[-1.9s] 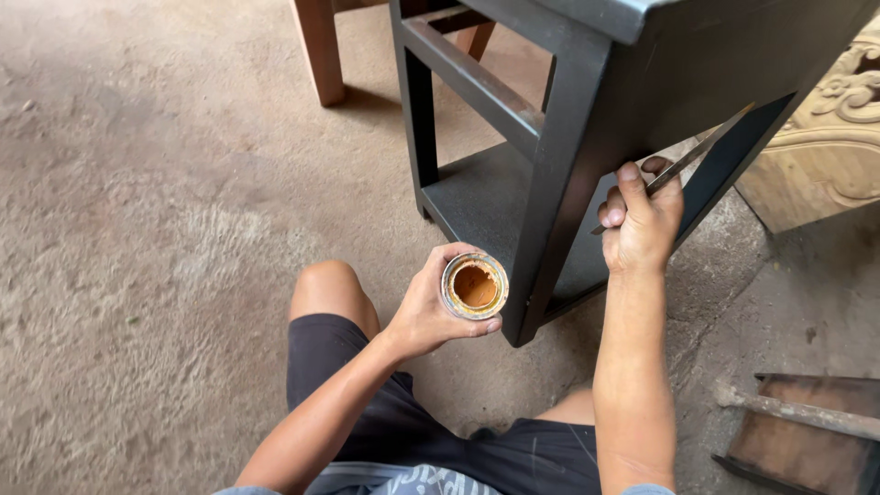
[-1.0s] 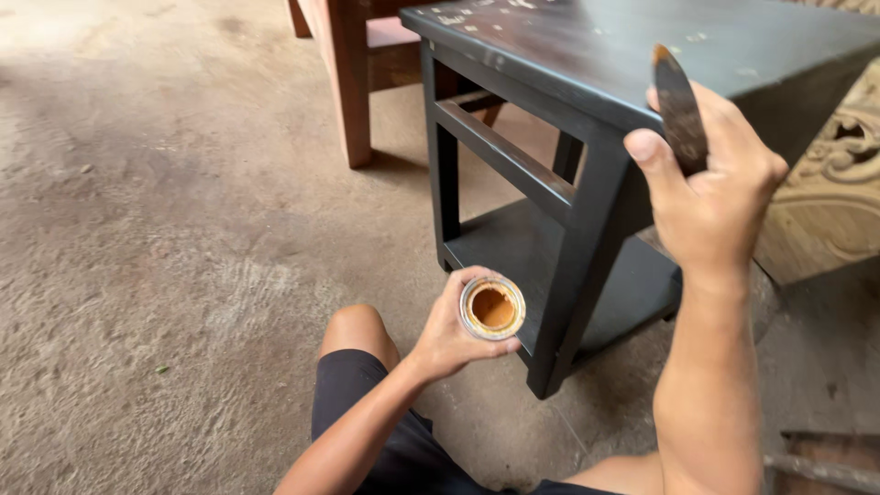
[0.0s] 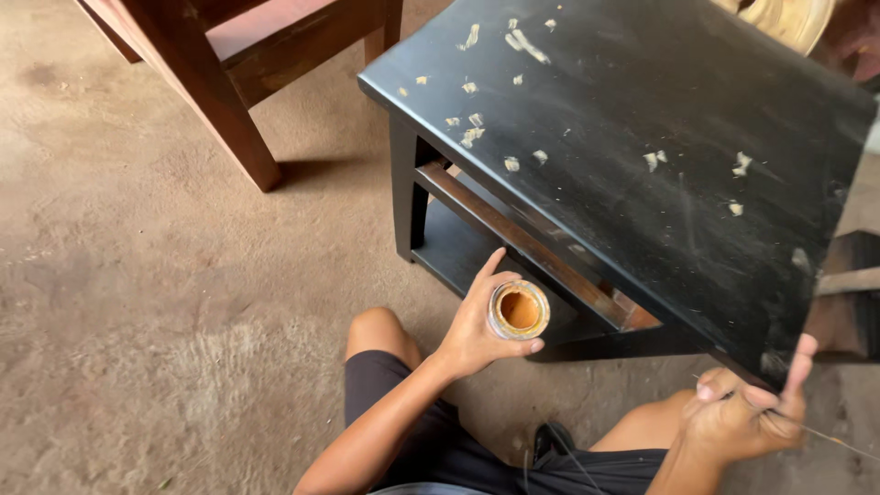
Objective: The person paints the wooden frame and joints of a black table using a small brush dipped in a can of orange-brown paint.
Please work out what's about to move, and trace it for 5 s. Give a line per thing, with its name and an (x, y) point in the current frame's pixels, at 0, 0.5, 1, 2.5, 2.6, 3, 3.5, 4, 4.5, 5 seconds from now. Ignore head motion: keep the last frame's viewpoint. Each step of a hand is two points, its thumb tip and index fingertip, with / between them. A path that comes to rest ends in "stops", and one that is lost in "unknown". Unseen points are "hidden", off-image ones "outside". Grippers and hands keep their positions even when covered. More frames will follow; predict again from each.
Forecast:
small yellow can of orange-brown paint: (518, 311) (498, 311) (507, 323) (484, 327) (487, 322) (498, 309) stops
slim metal putty knife: (734, 346) (692, 410) (657, 463) hidden hidden hidden (618, 485) (618, 475) (630, 485) (607, 472)
black wooden side table: (605, 199) (577, 212) (594, 219) (562, 244) (557, 266) (520, 245) (527, 229) stops
left hand: (538, 346)/(518, 277) (513, 348)/(501, 283) (514, 357)/(514, 289) (503, 364)/(493, 302) (506, 356)/(494, 298) (515, 342)/(489, 284) stops
right hand: (758, 398)/(784, 345) (737, 424)/(735, 392) (646, 461)/(656, 464) unknown

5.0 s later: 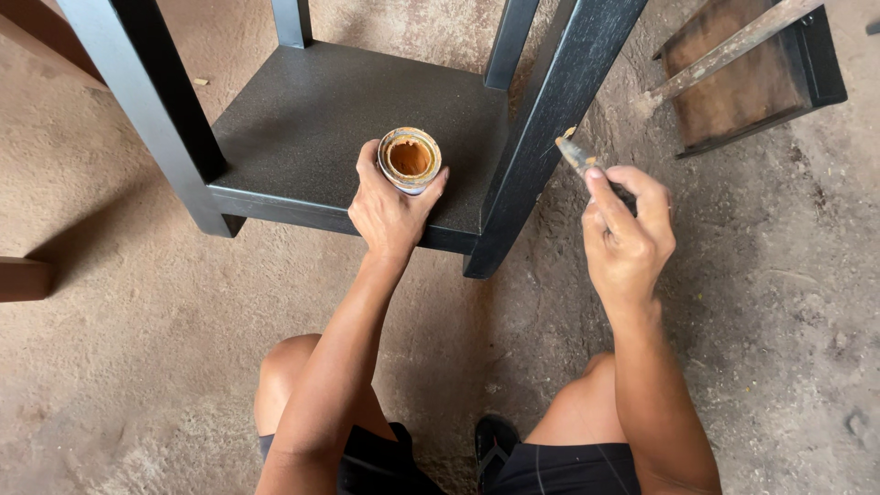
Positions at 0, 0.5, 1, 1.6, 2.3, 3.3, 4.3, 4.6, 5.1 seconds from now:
small yellow can of orange-brown paint: (410, 159) (411, 159) (414, 155) (417, 158) (417, 157) (418, 161) (429, 161) (424, 139) (423, 146)
slim metal putty knife: (600, 180) (612, 169) (583, 180) (594, 184) (588, 188) (591, 211) (477, 191) (468, 179) (535, 215)
black wooden side table: (369, 76) (365, 77) (373, 76) (373, 80) (376, 82) (381, 95) (396, 101) (367, 95) (358, 102)
left hand: (445, 172)/(372, 143) (446, 171)/(371, 143) (449, 169)/(377, 137) (453, 170)/(381, 138) (454, 170)/(381, 140) (454, 173)/(382, 142) (460, 183)/(399, 138) (448, 160)/(395, 122) (445, 164)/(400, 132)
right hand: (601, 201)/(597, 171) (606, 194)/(604, 164) (595, 196)/(588, 172) (597, 205)/(592, 177) (583, 204)/(574, 176) (576, 216)/(565, 189) (479, 199)/(476, 177) (477, 188)/(460, 168) (538, 226)/(537, 206)

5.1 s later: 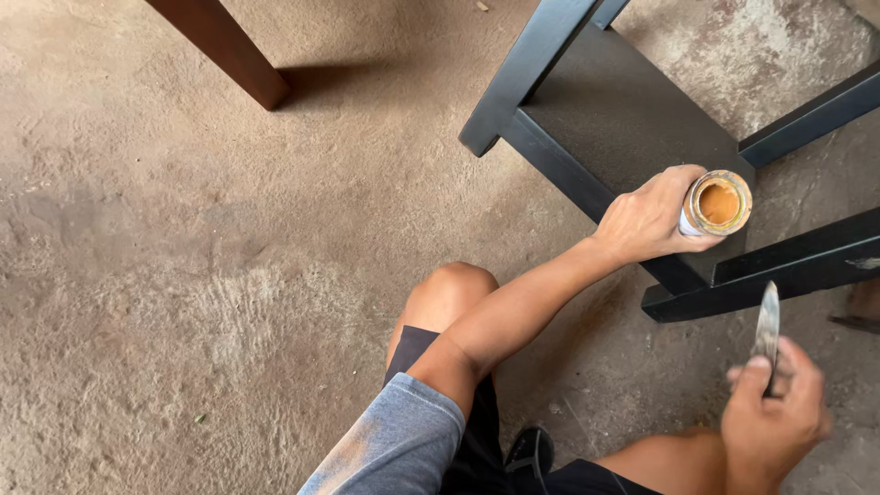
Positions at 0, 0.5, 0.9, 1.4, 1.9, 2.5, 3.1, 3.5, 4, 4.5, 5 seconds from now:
small yellow can of orange-brown paint: (715, 205) (693, 205) (686, 208) (679, 212) (686, 219) (760, 188) (806, 141) (813, 154) (810, 163) (805, 160) (763, 166)
slim metal putty knife: (766, 351) (749, 383) (857, 400) outside outside outside outside outside outside outside (791, 251)
black wooden side table: (694, 117) (773, 99) (815, 58) (843, 33) (832, 66) (856, 72) outside (804, 19) (850, 6) outside (873, 40)
left hand: (720, 238)/(703, 174) (699, 237)/(680, 169) (694, 241)/(676, 172) (688, 238)/(667, 177) (691, 250)/(676, 172) (763, 239)/(765, 149) (782, 195)/(835, 94) (798, 202)/(823, 115) (791, 200)/(810, 125) (785, 196)/(805, 111) (740, 204)/(777, 123)
right hand: (760, 361)/(777, 345) (730, 380)/(744, 370) (833, 374)/(864, 377) outside outside outside (854, 242)/(862, 252) outside outside outside (760, 249)/(766, 231)

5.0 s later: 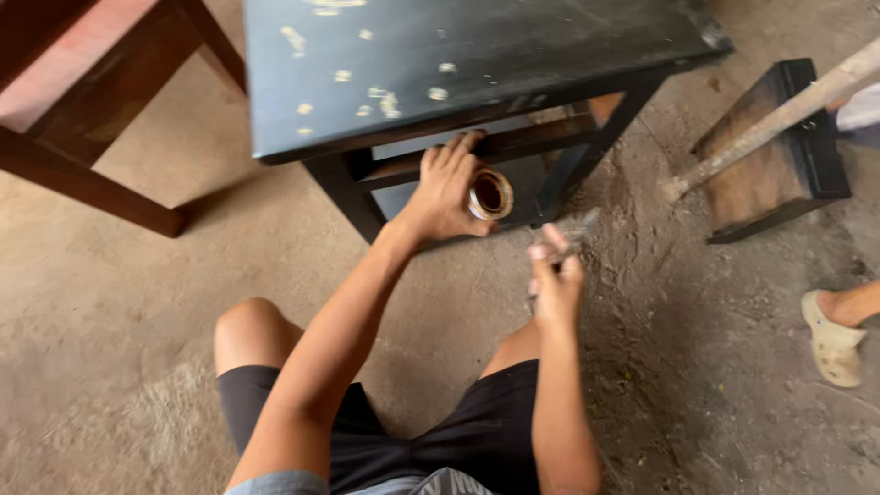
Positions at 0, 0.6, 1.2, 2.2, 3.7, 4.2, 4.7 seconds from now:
small yellow can of orange-brown paint: (488, 195) (486, 214) (183, 201) (244, 17) (233, 1) (216, 68) (234, 118)
slim metal putty knife: (567, 245) (571, 265) (583, 211) (558, 153) hidden hidden hidden
black wooden side table: (474, 103) (499, 98) (474, 69) (426, 61) (402, 104) (299, 91) (260, 91)
left hand: (489, 227)/(479, 165) (496, 241)/(480, 160) (194, 219)/(179, 146) outside outside (183, 43)/(220, 9) (206, 106)/(229, 67)
right hand: (538, 252)/(547, 236) (543, 268)/(540, 254) (529, 199)/(557, 169) (514, 133)/(528, 148) unknown

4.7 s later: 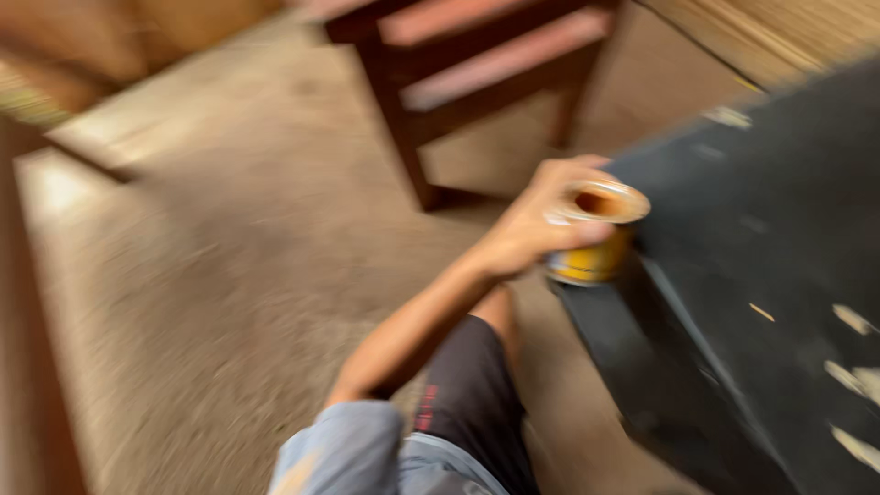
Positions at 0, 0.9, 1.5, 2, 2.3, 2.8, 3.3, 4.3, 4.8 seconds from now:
small yellow can of orange-brown paint: (595, 231) (561, 268) (610, 325) (598, 343) (596, 353) (588, 342) (602, 350) (599, 331) (662, 287)
slim metal putty knife: hidden outside outside outside (745, 484) (690, 401) (650, 369) (685, 396) hidden
black wooden side table: (749, 296) (879, 303) outside (813, 240) stops
left hand: (599, 225)/(601, 172) (574, 300)/(572, 235) (628, 375)/(621, 287) (604, 392)/(602, 319) (599, 395)/(601, 319) (590, 376)/(598, 306) (594, 378)/(619, 314) (614, 373)/(595, 299) (669, 334)/(672, 256)

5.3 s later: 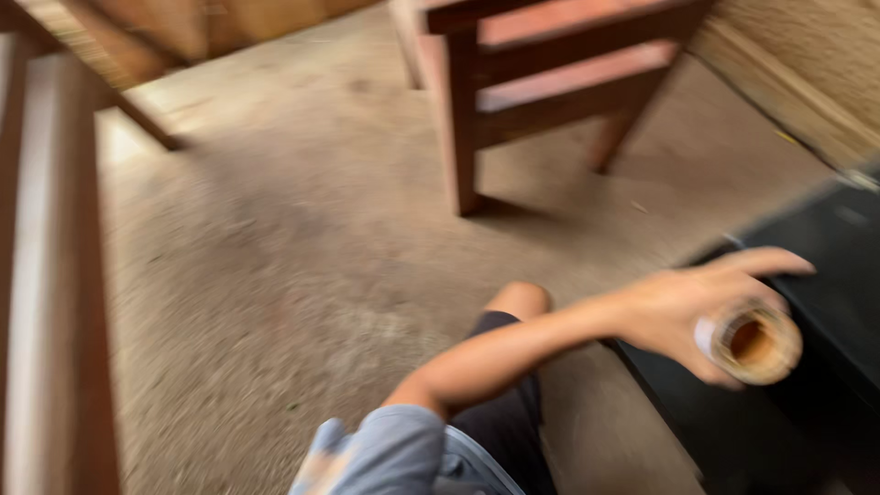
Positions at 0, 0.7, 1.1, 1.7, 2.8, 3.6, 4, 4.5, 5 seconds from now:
small yellow can of orange-brown paint: (749, 341) (709, 307) (709, 307) (715, 305) (712, 307) (717, 312) stops
left hand: (731, 384)/(784, 316) (690, 334)/(736, 279) (695, 331)/(733, 277) (696, 331)/(736, 275) (692, 331)/(731, 277) (699, 333)/(737, 279) stops
right hand: (790, 361)/(801, 348) outside outside outside outside outside outside outside outside

